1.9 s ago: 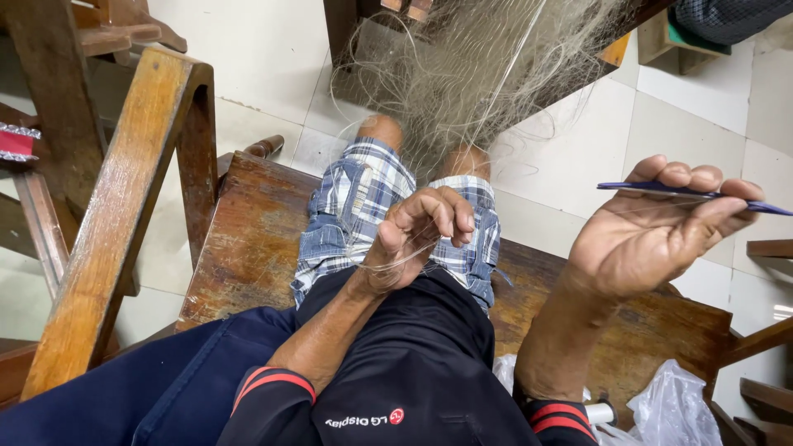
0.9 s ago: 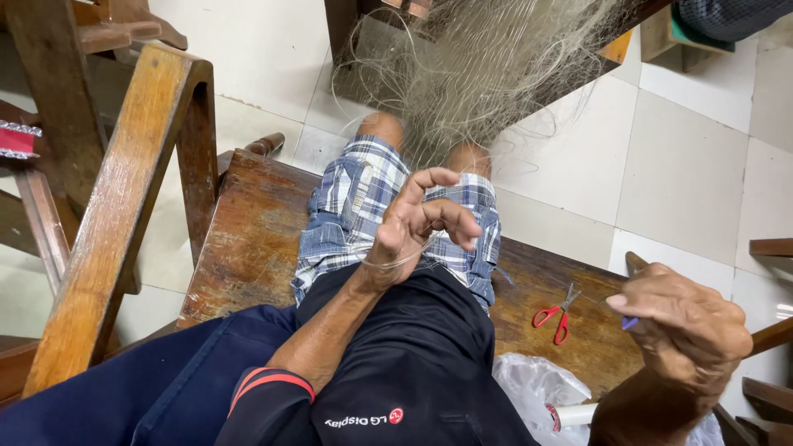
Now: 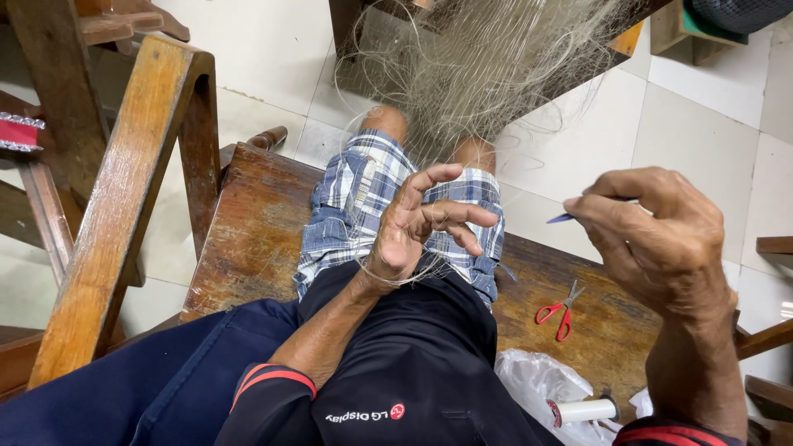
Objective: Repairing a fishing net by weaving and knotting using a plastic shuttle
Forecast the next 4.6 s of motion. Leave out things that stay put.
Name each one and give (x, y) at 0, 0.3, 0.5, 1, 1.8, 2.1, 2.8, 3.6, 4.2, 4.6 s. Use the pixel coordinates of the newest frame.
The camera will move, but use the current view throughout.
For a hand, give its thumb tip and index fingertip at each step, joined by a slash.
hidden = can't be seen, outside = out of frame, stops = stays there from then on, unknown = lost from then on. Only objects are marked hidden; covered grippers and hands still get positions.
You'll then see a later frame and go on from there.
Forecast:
blue plastic netting shuttle: (601, 207) (548, 183) (523, 191) (660, 240) (528, 189) (487, 186) (502, 165) (506, 169) (495, 175) (499, 186)
left hand: (392, 260)/(454, 172) (392, 262)/(459, 173) (390, 257)/(455, 173) (386, 252)/(449, 167) (387, 254)/(450, 170) (389, 258)/(453, 171) (400, 262)/(455, 173) (413, 260)/(462, 178) (407, 262)/(464, 186) (431, 269)/(471, 193)
right hand: (584, 199)/(574, 209) (545, 173)/(521, 183) (527, 187)/(520, 179) (662, 246)/(652, 224) (516, 193)/(507, 189) (485, 187)/(468, 177) (491, 142)/(484, 177) (478, 150)/(494, 178) (484, 149)/(504, 185) (499, 157)/(511, 185)

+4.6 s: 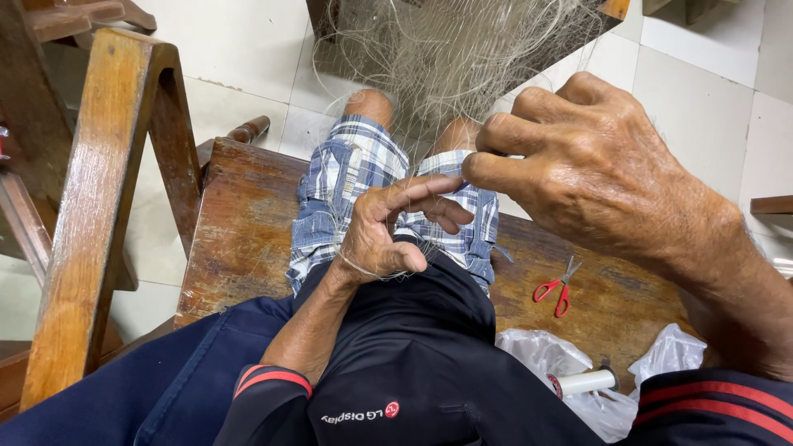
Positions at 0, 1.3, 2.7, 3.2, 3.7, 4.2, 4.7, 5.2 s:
blue plastic netting shuttle: (483, 173) (507, 189) (504, 210) (501, 197) (496, 198) (487, 201) (437, 220) (433, 229)
translucent nylon fishing net: (462, 50) (481, 40) (445, 20) (443, 29) (452, 26) (453, 21) (453, 23) (461, 19)
left hand: (415, 267)/(456, 181) (382, 276)/(422, 148) (372, 265)/(391, 118) (379, 268)/(397, 127) (366, 265)/(389, 164) (340, 260)/(358, 106) (332, 251)/(374, 102) (362, 238)/(403, 117)
right hand: (482, 142)/(496, 171) (487, 186)/(490, 183) (481, 208)/(481, 209) (480, 195)/(480, 198) (476, 197)/(474, 198) (468, 203)/(468, 200) (437, 220)/(436, 218) (437, 226)/(431, 224)

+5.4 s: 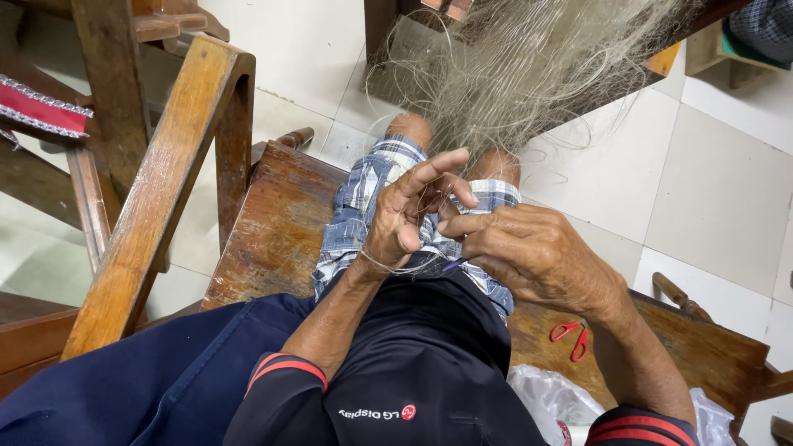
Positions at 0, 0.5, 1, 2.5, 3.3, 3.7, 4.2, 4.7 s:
blue plastic netting shuttle: (465, 260) (469, 262) (470, 257) (500, 265) (497, 204) (506, 202) (509, 186) (500, 244)
translucent nylon fishing net: (523, 64) (519, 65) (518, 65) (514, 63) (518, 67) (522, 68) (546, 68) (559, 65)
left hand: (404, 243)/(462, 154) (392, 238)/(446, 160) (371, 222)/(432, 135) (389, 239)/(456, 139) (408, 257)/(463, 152) (399, 248)/(444, 143) (420, 239)/(466, 131) (447, 230)/(450, 123)
right hand: (479, 259)/(466, 256) (465, 261)/(463, 263) (468, 253)/(465, 257) (504, 263)/(500, 271) (496, 203)/(497, 198) (498, 208)/(503, 197) (504, 188)/(509, 178) (499, 241)/(504, 237)

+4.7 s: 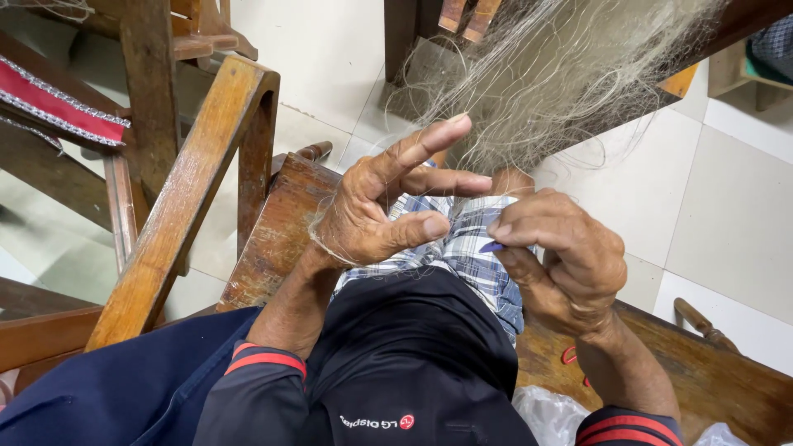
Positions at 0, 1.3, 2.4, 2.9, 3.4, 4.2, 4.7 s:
blue plastic netting shuttle: (501, 247) (408, 317) (539, 291) (654, 221) (629, 238) (575, 148) (726, 91)
translucent nylon fishing net: (558, 77) (561, 71) (554, 64) (553, 63) (550, 64) (541, 65) (542, 63)
left hand: (449, 231)/(455, 130) (446, 220)/(442, 124) (453, 214)/(454, 133) stops
right hand: (500, 243)/(504, 239) (405, 316)/(403, 312) (548, 300)/(544, 284) (695, 216)/(688, 206) (619, 232)/(640, 231) (572, 136)/(562, 141) (620, 125)/(609, 107)

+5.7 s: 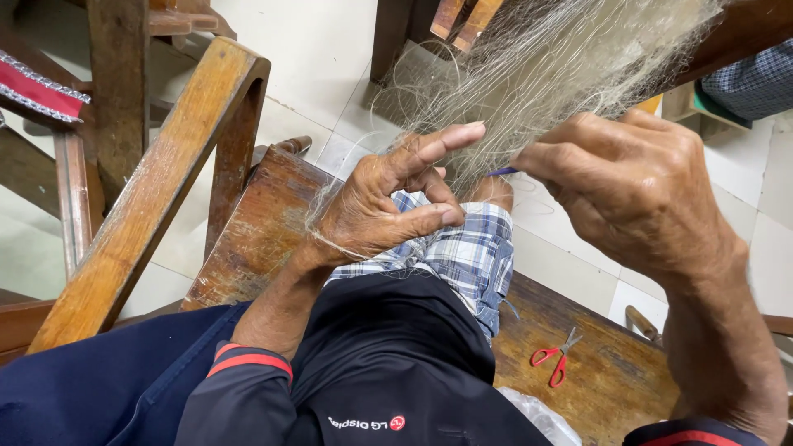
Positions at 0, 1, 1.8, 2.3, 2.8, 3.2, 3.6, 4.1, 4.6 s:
blue plastic netting shuttle: (514, 170) (520, 136) (553, 138) (519, 129) (636, 139) (757, 142) (665, 82) (525, 73) (559, 81)
translucent nylon fishing net: (558, 72) (538, 61) (542, 69) (543, 79) (574, 80) (591, 74) (547, 78) (496, 98) (510, 106)
left hand: (462, 217)/(475, 129) (456, 191)/(483, 119) (450, 195)/(494, 96) (453, 168)/(489, 64) (450, 148)/(472, 29) (453, 140)/(474, 7) (460, 140)/outside (456, 123)/outside (459, 132)/(470, 10)
right hand: (538, 159)/(518, 160) (524, 91)/(514, 125) (551, 103)/(547, 126) (552, 92)/(546, 126) (619, 140)/(609, 115) (630, 103)/(622, 82) (673, 84)/(638, 80) (530, 83)/(527, 77) (560, 91)/(580, 88)

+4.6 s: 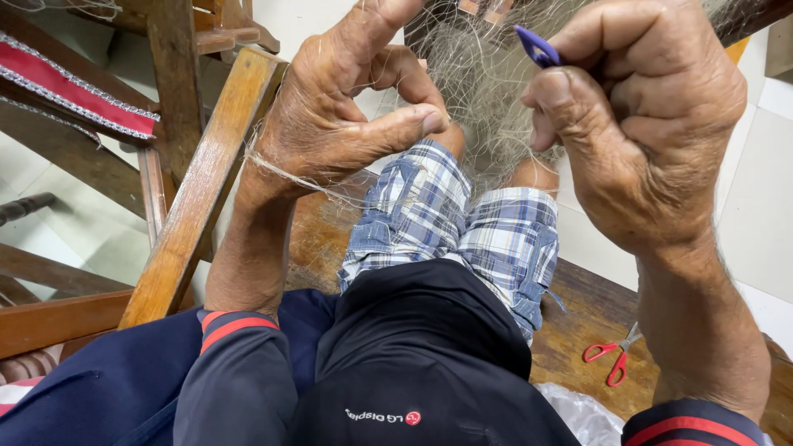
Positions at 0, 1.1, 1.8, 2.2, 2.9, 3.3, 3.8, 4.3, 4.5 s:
blue plastic netting shuttle: (540, 50) (605, 78) (550, 182) (559, 191) (544, 290) (476, 330) (464, 340) stops
translucent nylon fishing net: (496, 84) (524, 78) (545, 92) (542, 95) (535, 90) (534, 91) (535, 88) (529, 90) (525, 90)
left hand: (444, 118)/outside (449, 125)/(444, 3) (495, 214)/(467, 130) (505, 213)/(481, 139) (501, 203)/(475, 131) (499, 206)/(477, 136) (497, 215)/(477, 140) (471, 270)/(477, 149) (474, 261)/(471, 149)
right hand: (542, 61)/(567, 54) (596, 93)/(635, 72) (547, 191)/(556, 185) (555, 198)/(562, 195) (539, 293)/(540, 287) (469, 326)/(467, 322) (461, 336)/(458, 334) stops

